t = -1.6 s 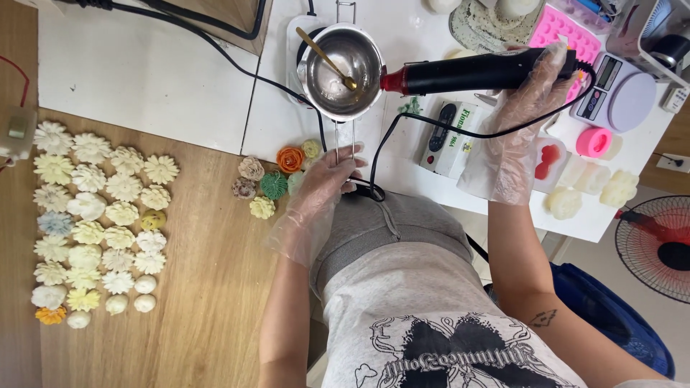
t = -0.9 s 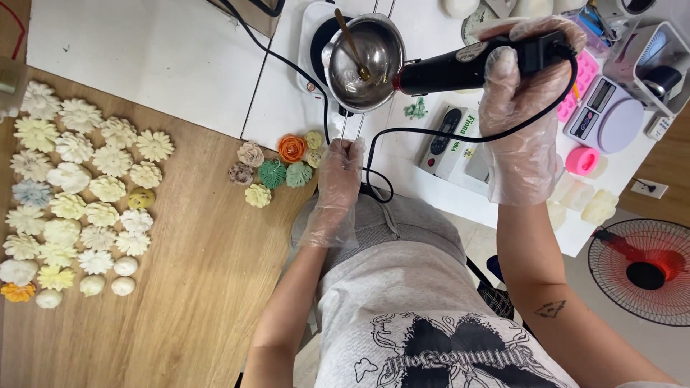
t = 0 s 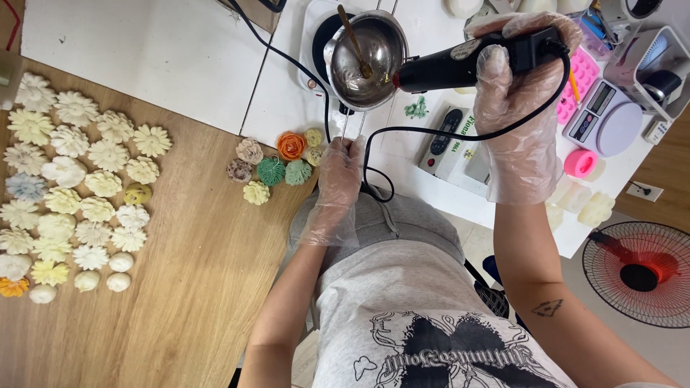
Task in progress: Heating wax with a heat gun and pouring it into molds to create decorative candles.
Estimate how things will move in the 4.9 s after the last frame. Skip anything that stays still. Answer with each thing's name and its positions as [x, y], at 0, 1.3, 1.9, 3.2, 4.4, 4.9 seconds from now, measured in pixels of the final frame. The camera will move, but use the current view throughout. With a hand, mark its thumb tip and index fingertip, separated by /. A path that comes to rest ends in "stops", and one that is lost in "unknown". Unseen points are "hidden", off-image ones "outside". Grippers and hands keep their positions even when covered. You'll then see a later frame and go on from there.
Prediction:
black heat gun with red nozzle: [481, 63] [481, 62] [476, 64] [471, 66] stops
right hand: [484, 55]/[514, 35] [487, 53]/[515, 36] [483, 52]/[509, 38] [471, 56]/[499, 41] [465, 57]/[494, 38] [466, 62]/[494, 37]

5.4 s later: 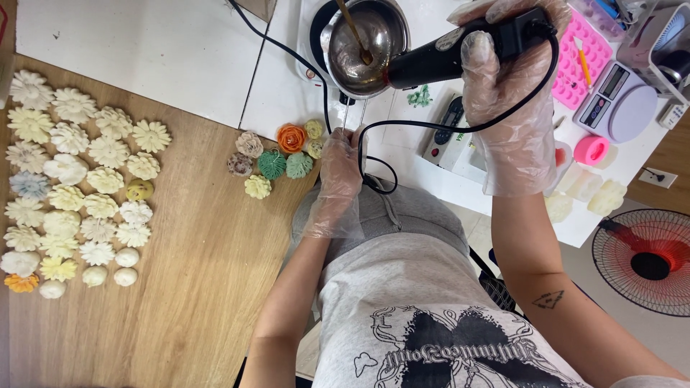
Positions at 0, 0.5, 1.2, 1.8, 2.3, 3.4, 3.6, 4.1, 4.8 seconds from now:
black heat gun with red nozzle: [469, 51] [467, 51] [461, 53] [461, 52] [463, 50] [423, 44] [473, 9] [467, 21] [445, 29]
steel melting pot with long handle: [365, 48] [366, 48] [364, 49] [365, 48] [365, 49] [337, 31] [332, 29] [335, 33] [343, 45]
right hand: [468, 44]/[498, 19] [464, 44]/[497, 19] [461, 45]/[490, 25] [461, 44]/[487, 19] [461, 36]/[486, 21] [433, 5]/outside outside outside outside

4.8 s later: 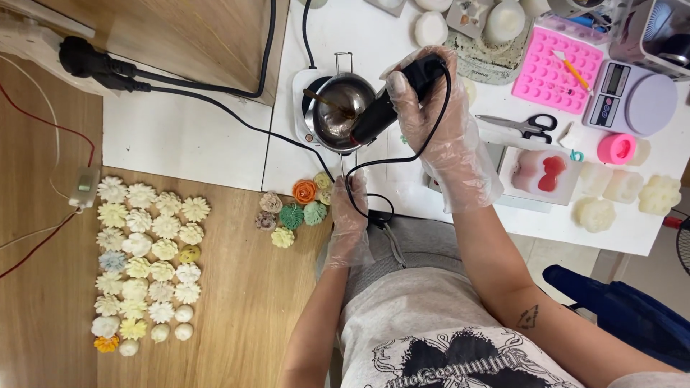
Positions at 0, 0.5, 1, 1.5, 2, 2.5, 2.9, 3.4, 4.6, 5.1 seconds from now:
black heat gun with red nozzle: [395, 101] [394, 102] [389, 103] [389, 105] [382, 107] [384, 107] [376, 110] [387, 113] [401, 73] [263, 154]
steel melting pot with long handle: [345, 111] [345, 112] [344, 113] [344, 113] [343, 114] [341, 114] [340, 115] [342, 113] [327, 105] [325, 105]
left hand: [354, 177]/[352, 182] [355, 179]/[353, 184] [356, 179]/[353, 184] [357, 179]/[353, 183] [357, 179]/[353, 182] [356, 178]/[354, 185] [355, 179]/[354, 184] [356, 179]/[355, 183] [348, 164]/[341, 171] [221, 220]/[237, 184]
right hand: [395, 76]/[416, 60] [396, 78]/[420, 62] [392, 80]/[416, 65] [392, 80]/[417, 66] [393, 81]/[406, 71] [390, 80]/[407, 69] [379, 84]/[400, 70] [391, 89]/[414, 73] [465, 43]/[462, 42] [350, 121]/[324, 148]

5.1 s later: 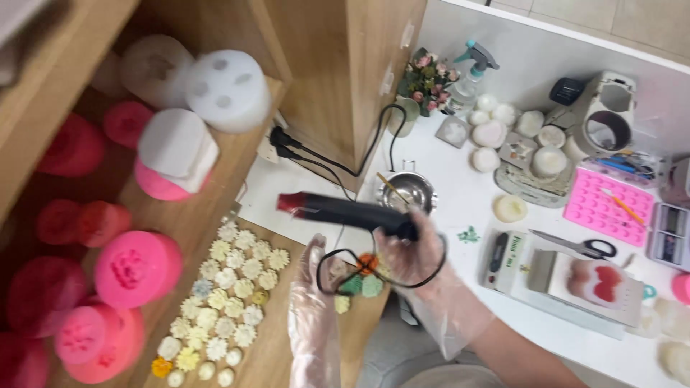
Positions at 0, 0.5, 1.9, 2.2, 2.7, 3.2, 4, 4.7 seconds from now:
black heat gun with red nozzle: [350, 213] [271, 202] [293, 183] stops
steel melting pot with long handle: [408, 197] [408, 197] [408, 197] [391, 188] [530, 248] [609, 291] [598, 279] [609, 281]
long gold spoon: [396, 191] [396, 191] [396, 191] [396, 191] [509, 228] [589, 274] [622, 254] [596, 245]
left hand: [313, 251]/[323, 235] [282, 195]/[283, 198] [369, 239]/[384, 239] [374, 230]/[376, 243] [480, 292]/[461, 306] [547, 324]/[519, 338] [527, 320]/[508, 324] [527, 319]/[515, 328]
right hand: [415, 204]/[392, 221] [314, 206]/[302, 216] [452, 255]/[441, 243] [470, 276]/[456, 265] [578, 252]/[588, 212] [584, 256]/[584, 236] [666, 249]/[641, 246] [628, 242]/[608, 238]

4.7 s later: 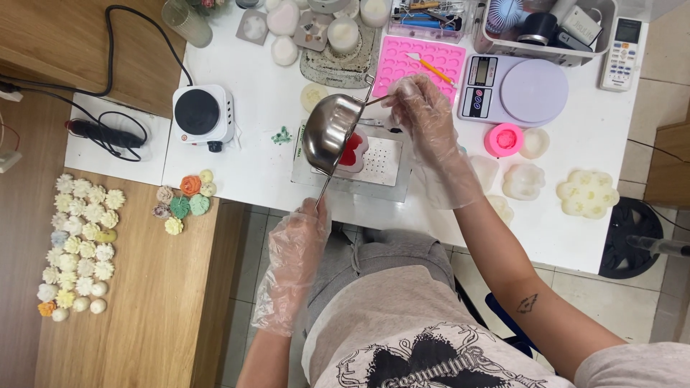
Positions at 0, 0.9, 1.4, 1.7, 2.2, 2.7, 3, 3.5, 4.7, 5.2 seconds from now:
long gold spoon: [374, 101] [370, 113] [363, 112] [369, 113] [369, 111] [375, 116] [374, 121] [376, 129] [373, 109] [364, 109]
right hand: [407, 86]/[398, 90] [397, 96]/[385, 103] [391, 97]/[378, 102] [398, 98]/[384, 105] [392, 101]/[380, 108] [394, 101]/[383, 112] [397, 102]/[384, 111] [401, 106]/[390, 117] [384, 113]/[384, 107] [390, 98]/[376, 99]

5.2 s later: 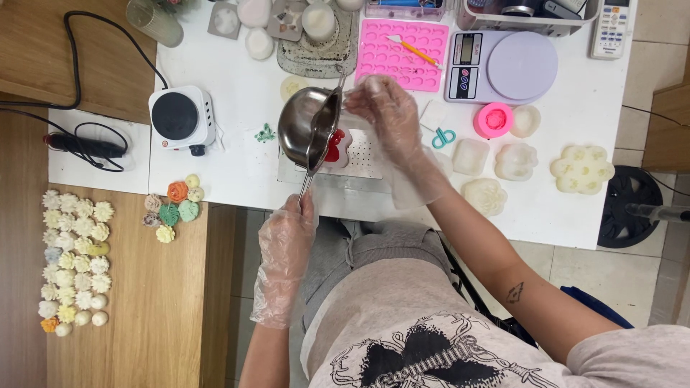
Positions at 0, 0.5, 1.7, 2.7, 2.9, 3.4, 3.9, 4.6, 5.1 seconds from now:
steel melting pot with long handle: [309, 127] [310, 129] [309, 127] [304, 129] [306, 129] [281, 135] [210, 136] [193, 108] [198, 115]
long gold spoon: [347, 98] [351, 101] [360, 114] [364, 122] [365, 114] [345, 108] [256, 154] [204, 125] [204, 125]
left hand: [306, 197]/[301, 206] [305, 198]/[300, 208] [302, 199]/[297, 208] [299, 197]/[294, 206] [300, 197]/[296, 209] [297, 195]/[304, 216] [243, 178]/[251, 199] [223, 152]/[223, 167] [212, 163]/[227, 177]
right hand: [373, 85]/[359, 86] [372, 86]/[360, 94] [390, 90]/[380, 101] [387, 86]/[380, 102] [391, 83]/[383, 97] [371, 84]/[360, 92] [254, 160]/[263, 155] [250, 194]/[266, 175] [263, 194]/[281, 176]

